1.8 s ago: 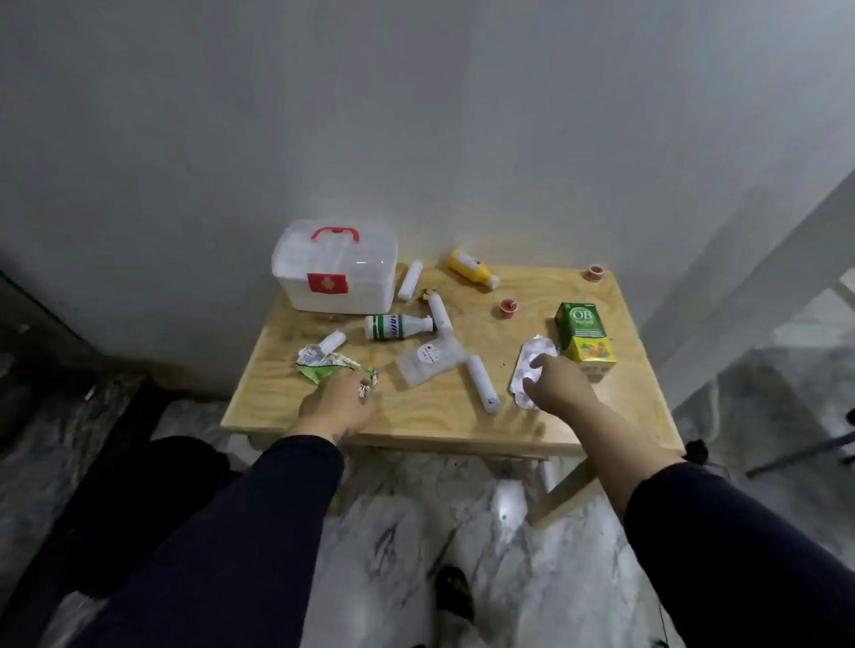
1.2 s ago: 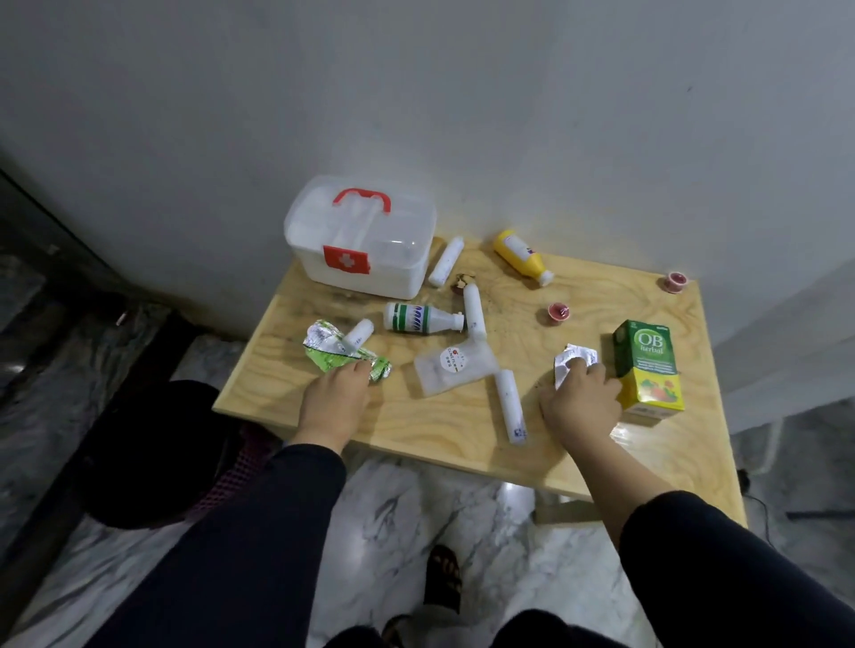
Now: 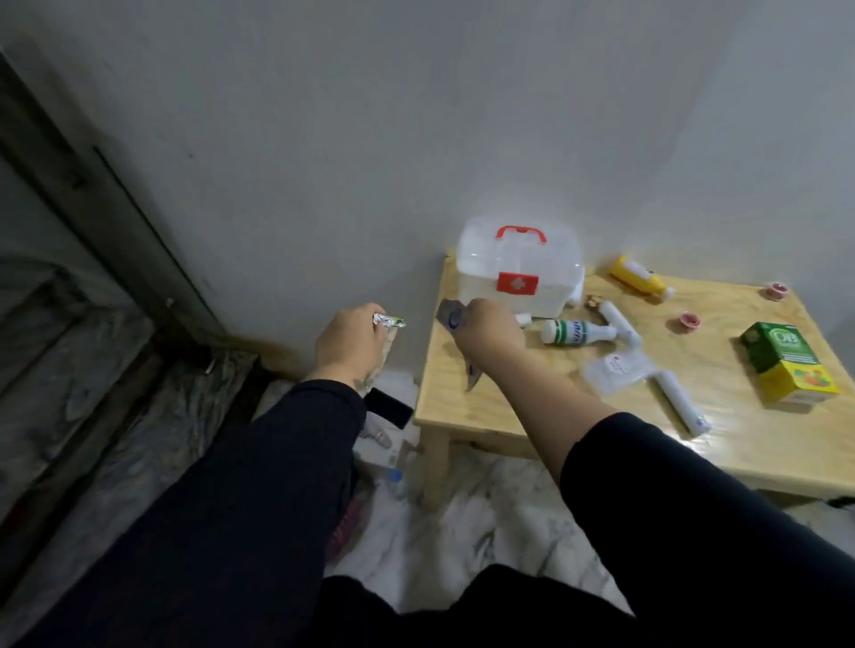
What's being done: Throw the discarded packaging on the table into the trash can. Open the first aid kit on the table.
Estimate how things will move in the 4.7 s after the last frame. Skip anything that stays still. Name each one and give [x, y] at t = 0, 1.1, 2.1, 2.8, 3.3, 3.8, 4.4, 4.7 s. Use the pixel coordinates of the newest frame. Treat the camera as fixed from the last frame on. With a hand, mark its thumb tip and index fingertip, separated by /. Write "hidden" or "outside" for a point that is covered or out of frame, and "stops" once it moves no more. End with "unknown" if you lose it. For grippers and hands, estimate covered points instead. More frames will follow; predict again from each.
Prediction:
green and silver wrapper: [385, 334] [257, 474] hidden hidden hidden hidden hidden hidden
silver blister pack: [458, 334] [287, 478] hidden hidden hidden hidden hidden hidden
left hand: [380, 318]/[383, 316] [257, 479]/[251, 464] [473, 281]/[484, 240] [493, 270]/[507, 228] [497, 249]/[510, 215] [506, 172]/[511, 162] [515, 170]/[531, 142] [557, 268]/[581, 246]
right hand: [470, 327]/[468, 329] [302, 463]/[301, 451] [529, 283]/[523, 252] [523, 304]/[524, 262] [540, 270]/[541, 245] [552, 288]/[568, 266] [563, 289]/[580, 265] [613, 321]/[628, 306]

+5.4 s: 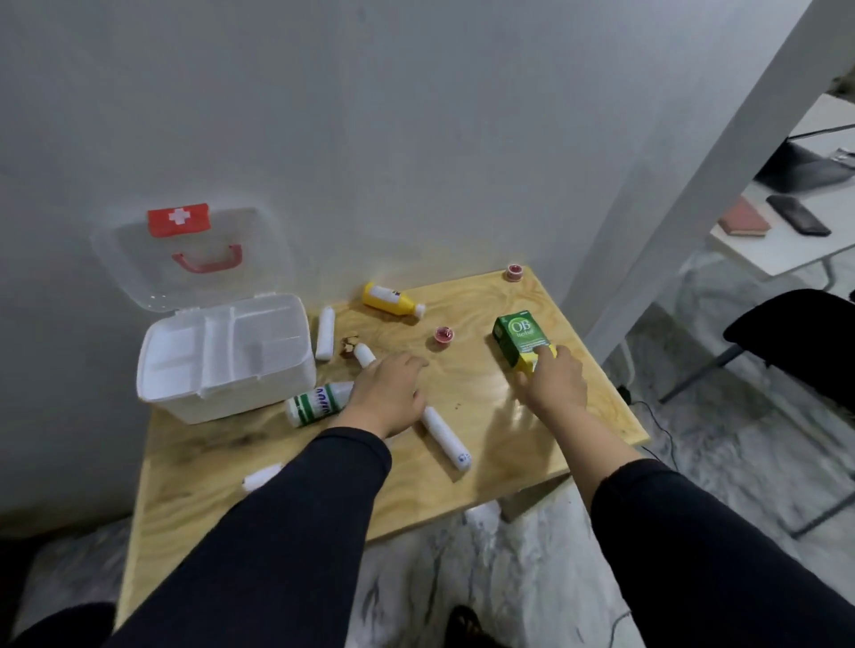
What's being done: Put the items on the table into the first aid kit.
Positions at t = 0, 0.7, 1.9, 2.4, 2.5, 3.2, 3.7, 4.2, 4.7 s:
green and yellow medicine box: [524, 341] [453, 278] [251, 345] [238, 355] stops
clear flat plastic bottle: [359, 427] [359, 427] [359, 427] [359, 427] [359, 427] [359, 427] [334, 355] [253, 324] [247, 338]
left hand: [421, 383]/[428, 355] [380, 344]/[383, 318] [222, 374]/[193, 336] [220, 375]/[194, 340] [219, 375]/[193, 341] [217, 376]/[193, 343] [219, 376]/[195, 342] [218, 374]/[194, 339] [218, 370]/[192, 336]
right hand: [523, 369]/[540, 351] [469, 306]/[486, 267] [261, 345]/[261, 316] [291, 332]/[280, 313] [331, 343]/[317, 328] [402, 431]/[360, 402] [373, 365]/[343, 324] [281, 329]/[269, 301] [246, 350]/[236, 325]

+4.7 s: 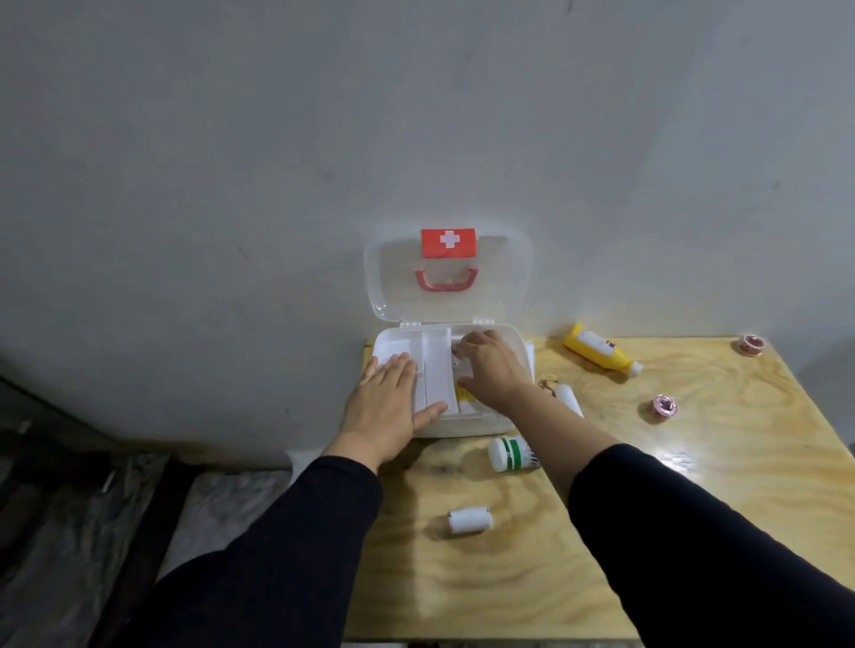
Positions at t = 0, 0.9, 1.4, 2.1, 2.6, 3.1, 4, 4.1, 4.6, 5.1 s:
white bottle with green label: [513, 454] [527, 450] [554, 422] [517, 360] [499, 362] [505, 351] stops
yellow bottle with white cap: [600, 350] [600, 350] [600, 350] [600, 350] [600, 350] [592, 345] [599, 328] [582, 317] [505, 376] [506, 383]
right hand: [459, 376]/[450, 347] [574, 459]/[563, 436] [581, 397]/[575, 376] [524, 328]/[515, 314] [505, 340]/[493, 321] [604, 355]/[601, 342] [627, 299]/[621, 287] [612, 281]/[606, 269] [512, 350]/[502, 333] [518, 366]/[519, 344]

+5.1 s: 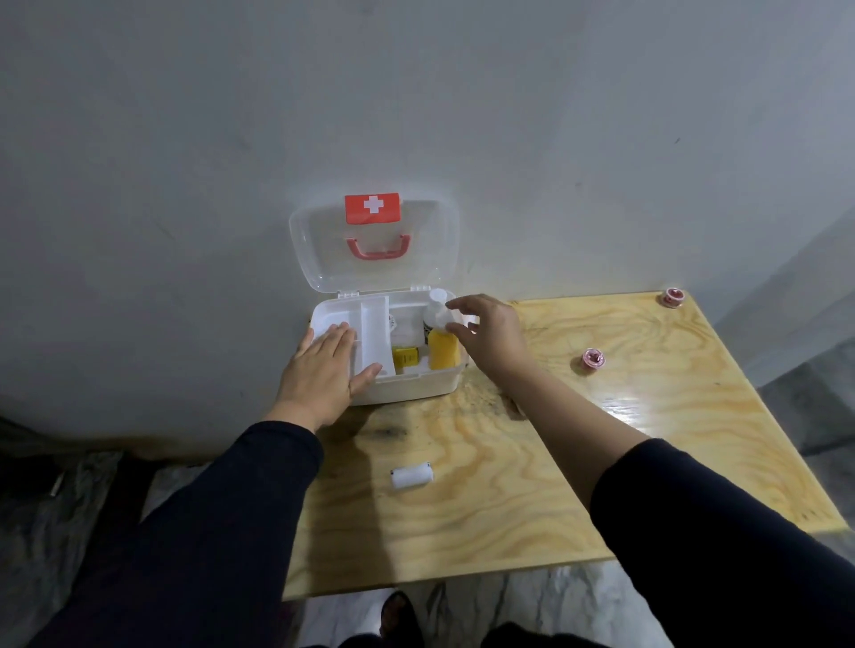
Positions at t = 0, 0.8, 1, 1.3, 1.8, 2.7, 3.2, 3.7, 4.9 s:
long white bandage roll: hidden [581, 447] [555, 392] [523, 356] [517, 345] [400, 337] [410, 346] stops
long white bandage roll: [517, 383] [517, 383] [517, 383] [517, 383] [506, 341] [398, 346] [404, 356] stops
long white bandage roll: [469, 333] [469, 333] [469, 333] [469, 333] [469, 333] [469, 333] [471, 328] [472, 323] [405, 449]
left hand: [375, 361]/[351, 323] [373, 363]/[350, 326] [372, 363]/[350, 325] [376, 363]/[350, 324] [381, 358]/[352, 322] [380, 361]/[352, 323] [379, 361]/[352, 326] [374, 362]/[351, 321] [368, 541]/[345, 497]
right hand: [451, 327]/[451, 306] [570, 432]/[563, 421] [550, 387]/[543, 374] [519, 352]/[519, 339] [508, 341]/[510, 330] [404, 358]/[392, 315] [447, 285]/[431, 265] [460, 326]/[464, 317] [426, 479]/[411, 457]

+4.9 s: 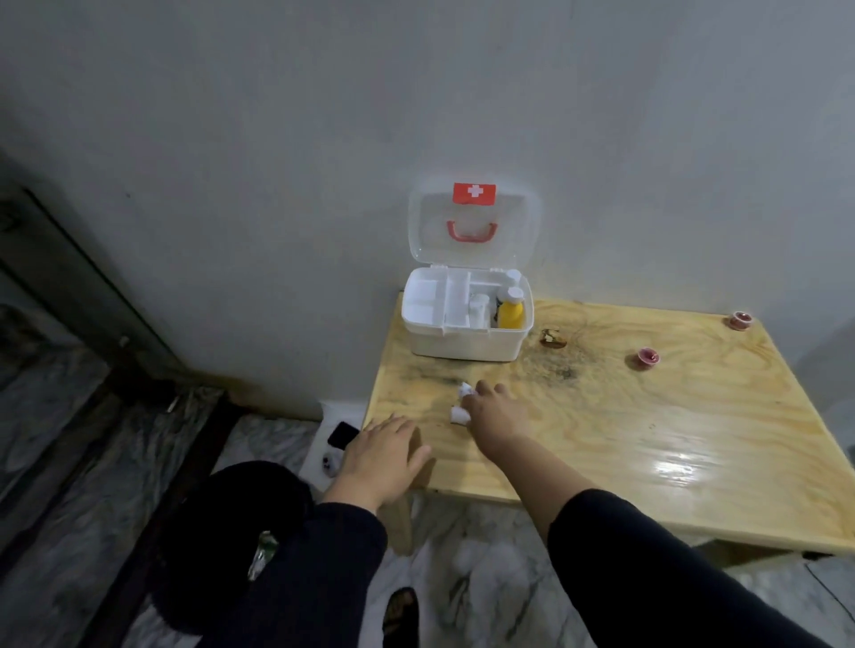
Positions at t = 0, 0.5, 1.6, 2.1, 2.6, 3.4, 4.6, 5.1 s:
long white bandage roll: [466, 391] [439, 287] hidden [454, 301] stops
short white bandage roll: [460, 414] [432, 310] hidden [424, 308] stops
red and white tape roll: [647, 358] [647, 358] [647, 358] [647, 358] [647, 358] [647, 344] [440, 270] [423, 279]
red and white tape roll: [740, 319] [740, 319] [740, 319] [740, 319] [736, 314] hidden hidden [440, 261]
left hand: [430, 440]/[414, 411] [405, 332]/[401, 301] [500, 284]/[502, 280] [653, 312]/[640, 309] [670, 322]/[655, 322] [650, 330]/[629, 334] [441, 315]/[417, 273] [438, 322]/[421, 281]
right hand: [480, 417]/[470, 401] [442, 310]/[441, 291] [550, 293]/[549, 286] [716, 335]/[713, 328] [740, 320]/[732, 310] [644, 341]/[637, 334] [435, 268]/[430, 260] [432, 269]/[442, 250]

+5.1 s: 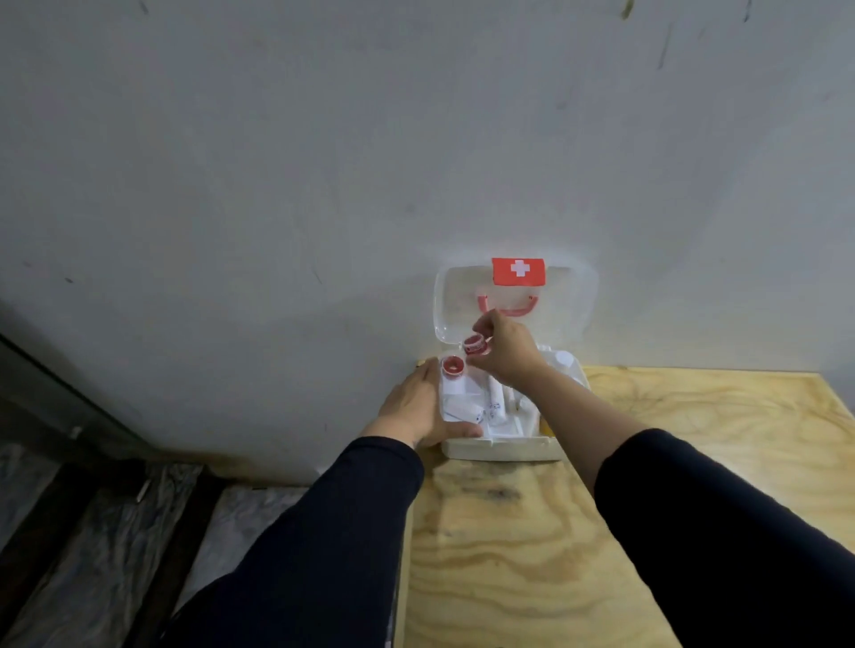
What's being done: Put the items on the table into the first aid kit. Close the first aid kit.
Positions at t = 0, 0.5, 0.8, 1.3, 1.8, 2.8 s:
first aid kit with red latch: [513, 385] [513, 385] [513, 385] [513, 385] [514, 385] [517, 409]
red and white tape roll: [474, 345] [477, 366] [475, 378] stops
left hand: [487, 435]/[451, 369] [487, 435]/[454, 362] [490, 436]/[452, 365] [465, 348]/[416, 299] [460, 274]/[436, 270] [502, 425]/[461, 368]
right hand: [467, 359]/[476, 332] [476, 382]/[466, 343] [472, 380]/[461, 362] [509, 340]/[507, 328] [535, 279]/[536, 251] [553, 441]/[551, 403]

